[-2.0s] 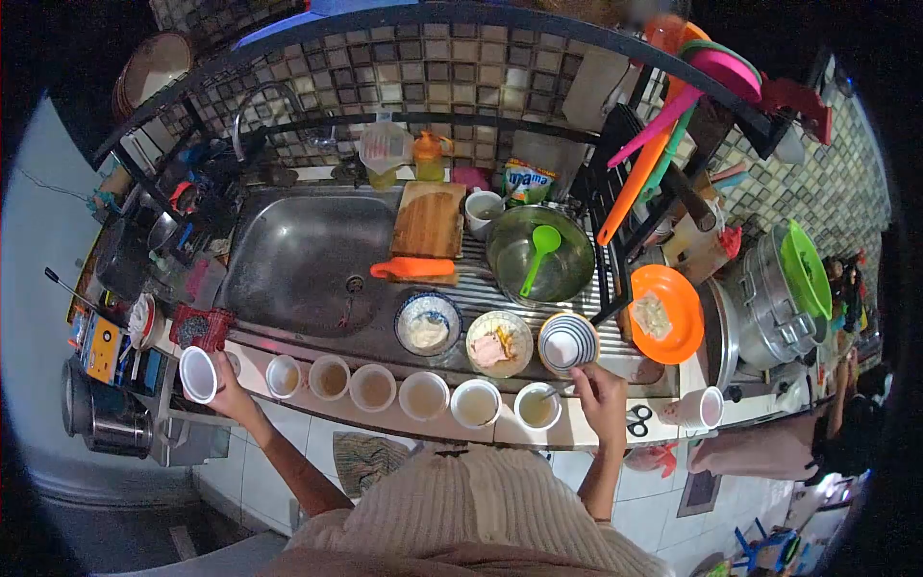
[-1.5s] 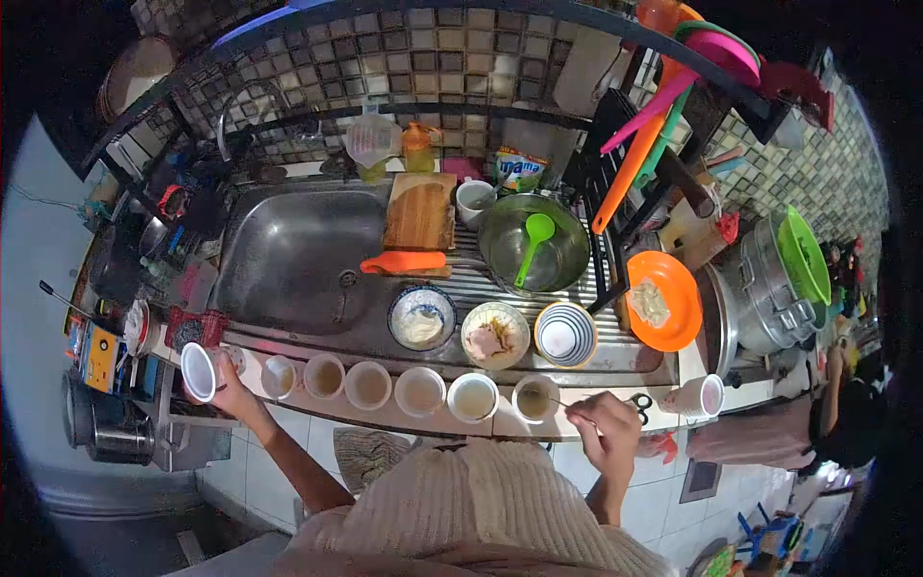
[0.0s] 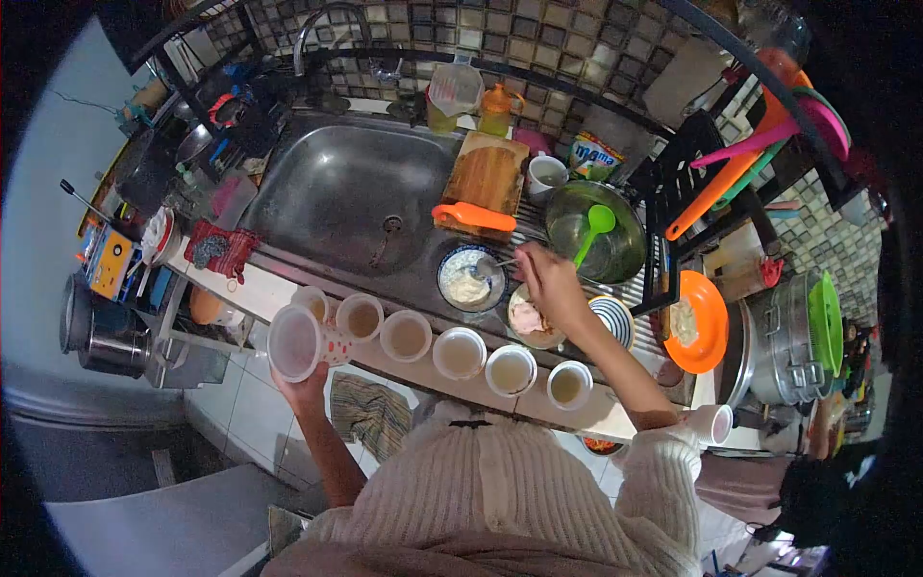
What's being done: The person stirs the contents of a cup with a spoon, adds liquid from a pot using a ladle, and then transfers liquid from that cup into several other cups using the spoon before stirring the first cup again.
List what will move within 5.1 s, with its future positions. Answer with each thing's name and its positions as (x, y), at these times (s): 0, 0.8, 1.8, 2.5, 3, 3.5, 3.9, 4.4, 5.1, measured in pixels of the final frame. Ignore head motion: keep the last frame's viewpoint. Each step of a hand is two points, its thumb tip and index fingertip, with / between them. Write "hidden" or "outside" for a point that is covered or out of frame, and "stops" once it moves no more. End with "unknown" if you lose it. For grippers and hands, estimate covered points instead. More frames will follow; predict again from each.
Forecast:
white plastic cup: (298, 342) (310, 332) (326, 324) (442, 314) (477, 324) (458, 300) (489, 273) (551, 187) (578, 199)
long metal spoon: (499, 265) (512, 268) (519, 258) (564, 267) (527, 331) (427, 253) (474, 221) (561, 136) (579, 159)
green plastic ladle: (593, 232) (593, 232) (593, 232) (593, 232) (593, 232) (593, 232) (599, 225) (612, 245) (623, 244)
left hand: (316, 356)/(283, 330) (333, 349)/(296, 315) (352, 347)/(312, 307) (458, 347)/(430, 298) (494, 358)/(467, 297) (491, 333)/(447, 276) (519, 308)/(480, 245) (574, 222)/(554, 166) (595, 216)/(573, 180)
right hand: (519, 258)/(521, 253) (540, 246)/(540, 249) (565, 242)/(553, 249) (650, 245)/(632, 254) (554, 349)/(555, 323) (596, 262)/(576, 251) (597, 254)/(586, 244) (625, 238)/(633, 236) (658, 250)/(657, 253)

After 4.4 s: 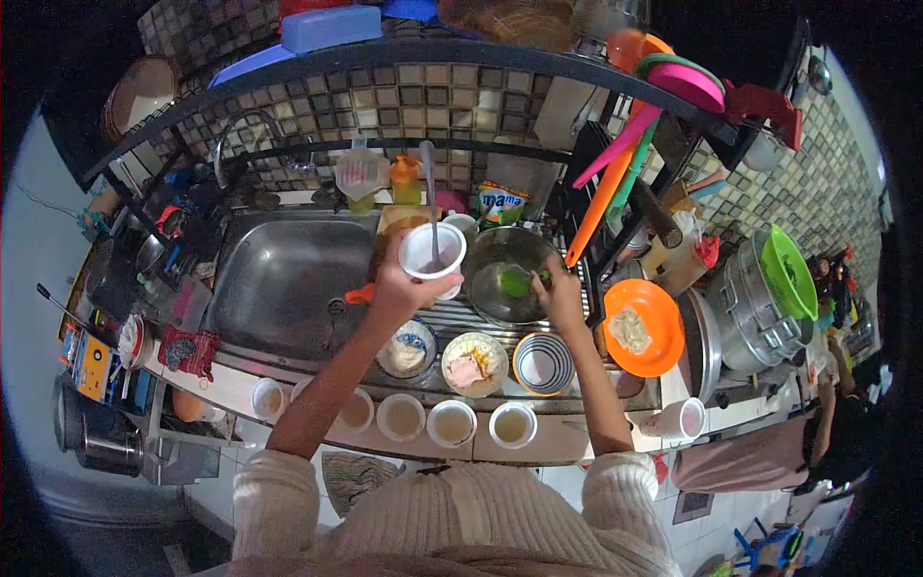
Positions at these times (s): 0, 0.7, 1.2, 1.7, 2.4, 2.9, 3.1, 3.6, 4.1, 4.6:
white plastic cup: (433, 254) (478, 251) (509, 266) (507, 258) (489, 246) (499, 263) (506, 261) (495, 256) (491, 257) (508, 265)
long metal spoon: (431, 205) (471, 213) (518, 231) (514, 225) (493, 211) (519, 222) (531, 211) (503, 229) (498, 228) (522, 224)
green plastic ladle: (528, 283) (536, 279) (561, 263) (561, 261) (523, 298) (545, 264) (537, 257) (538, 290) (549, 290) (551, 260)
left hand: (461, 280)/(433, 233) (498, 262)/(470, 235) (528, 281)/(497, 255) (524, 277)/(497, 245) (507, 261)/(477, 233) (512, 278)/(489, 251) (516, 278)/(492, 247) (512, 271)/(484, 239) (510, 271)/(482, 243) (521, 285)/(496, 255)
right hand: (535, 274)/(543, 269) (567, 277)/(568, 279) (589, 265)/(592, 265) (582, 292)/(587, 285) (553, 295)/(556, 297) (571, 279)/(578, 277) (545, 289)/(556, 285) (543, 301)/(554, 296) (577, 289)/(581, 289) (571, 285)/(581, 280)

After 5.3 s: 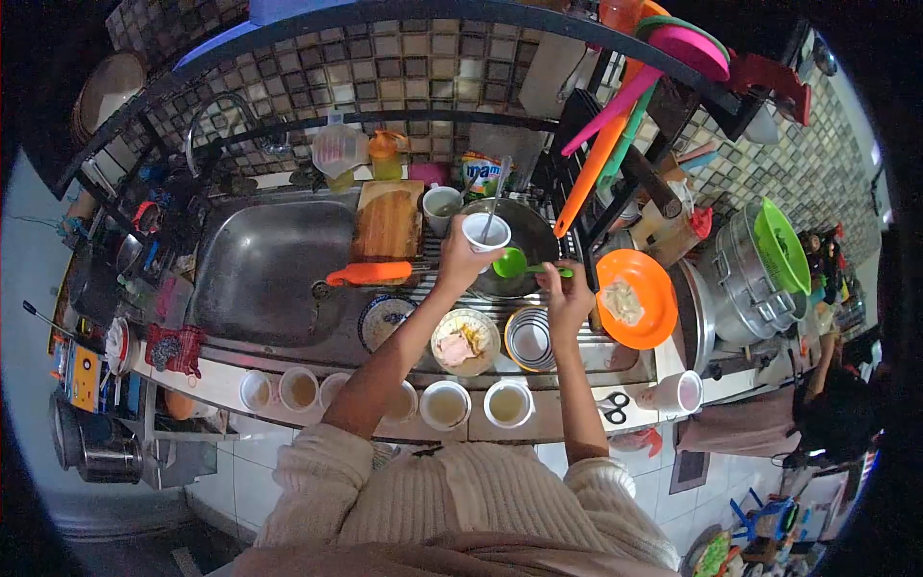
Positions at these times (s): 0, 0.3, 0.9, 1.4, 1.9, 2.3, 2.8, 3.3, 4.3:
white plastic cup: (486, 234) (486, 237) (477, 238) (440, 295) (378, 376) (257, 375) (195, 382) (217, 377) (229, 374)
long metal spoon: (495, 201) (495, 203) (484, 198) (439, 239) (369, 356) (236, 384) (162, 379) (181, 379) (195, 374)
green plastic ladle: (525, 267) (551, 245) (542, 240) (490, 245) stops
left hand: (504, 251)/(475, 221) (502, 254)/(472, 224) (499, 253)/(465, 224) (478, 320)/(445, 276) (415, 406)/(376, 343) (289, 394)/(248, 347) (215, 394)/(188, 358) (236, 387)/(210, 357) (247, 384)/(223, 351)
right hand: (547, 267)/(554, 264) (583, 257)/(587, 256) (576, 259)/(578, 254) (538, 298)/(555, 278) (348, 330)/(352, 322) (239, 388)/(249, 379) (158, 375)/(165, 370) (174, 370)/(178, 360) (193, 370)/(196, 366)

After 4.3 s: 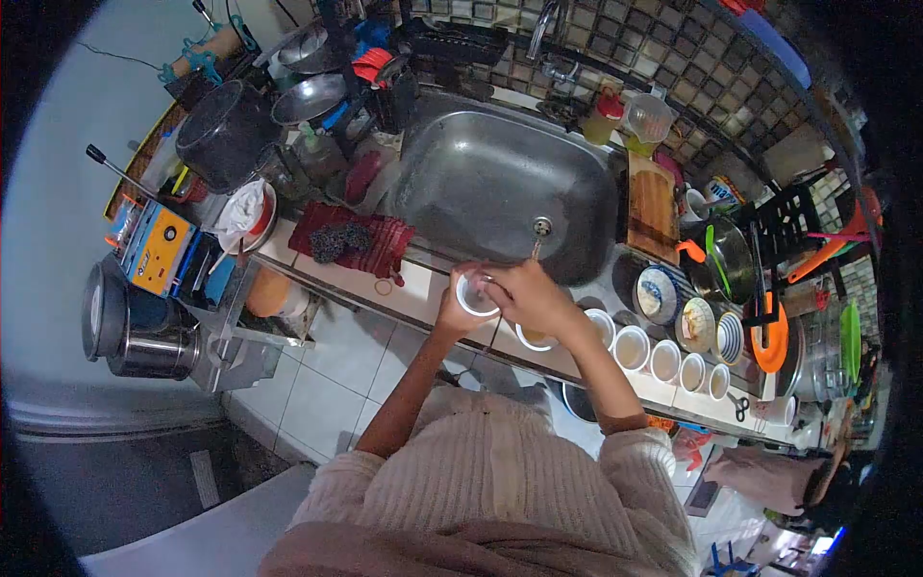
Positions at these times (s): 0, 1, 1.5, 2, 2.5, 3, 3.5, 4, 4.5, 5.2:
long metal spoon: (483, 290) (490, 286) (491, 284) (496, 282) (489, 281) (491, 274) stops
right hand: (488, 285)/(484, 280) (500, 287)/(491, 285) (498, 282)/(491, 274) (506, 264)/(507, 257) (502, 260)/(500, 259) stops

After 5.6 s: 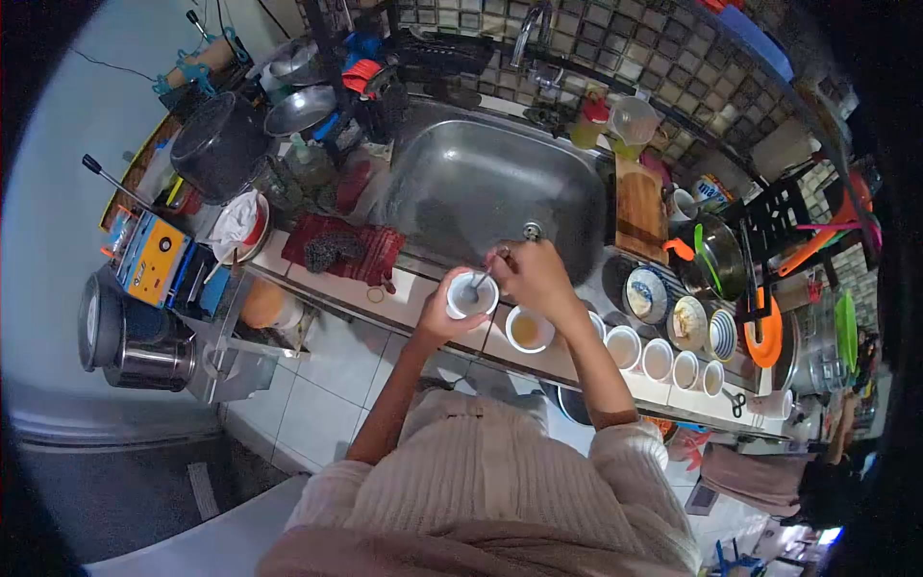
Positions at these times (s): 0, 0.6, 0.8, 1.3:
long metal spoon: (483, 278) (486, 302) (489, 293) (484, 285)
right hand: (495, 259)/(497, 261) (504, 313)/(497, 303) (497, 298)/(494, 289) (490, 287)/(489, 281)

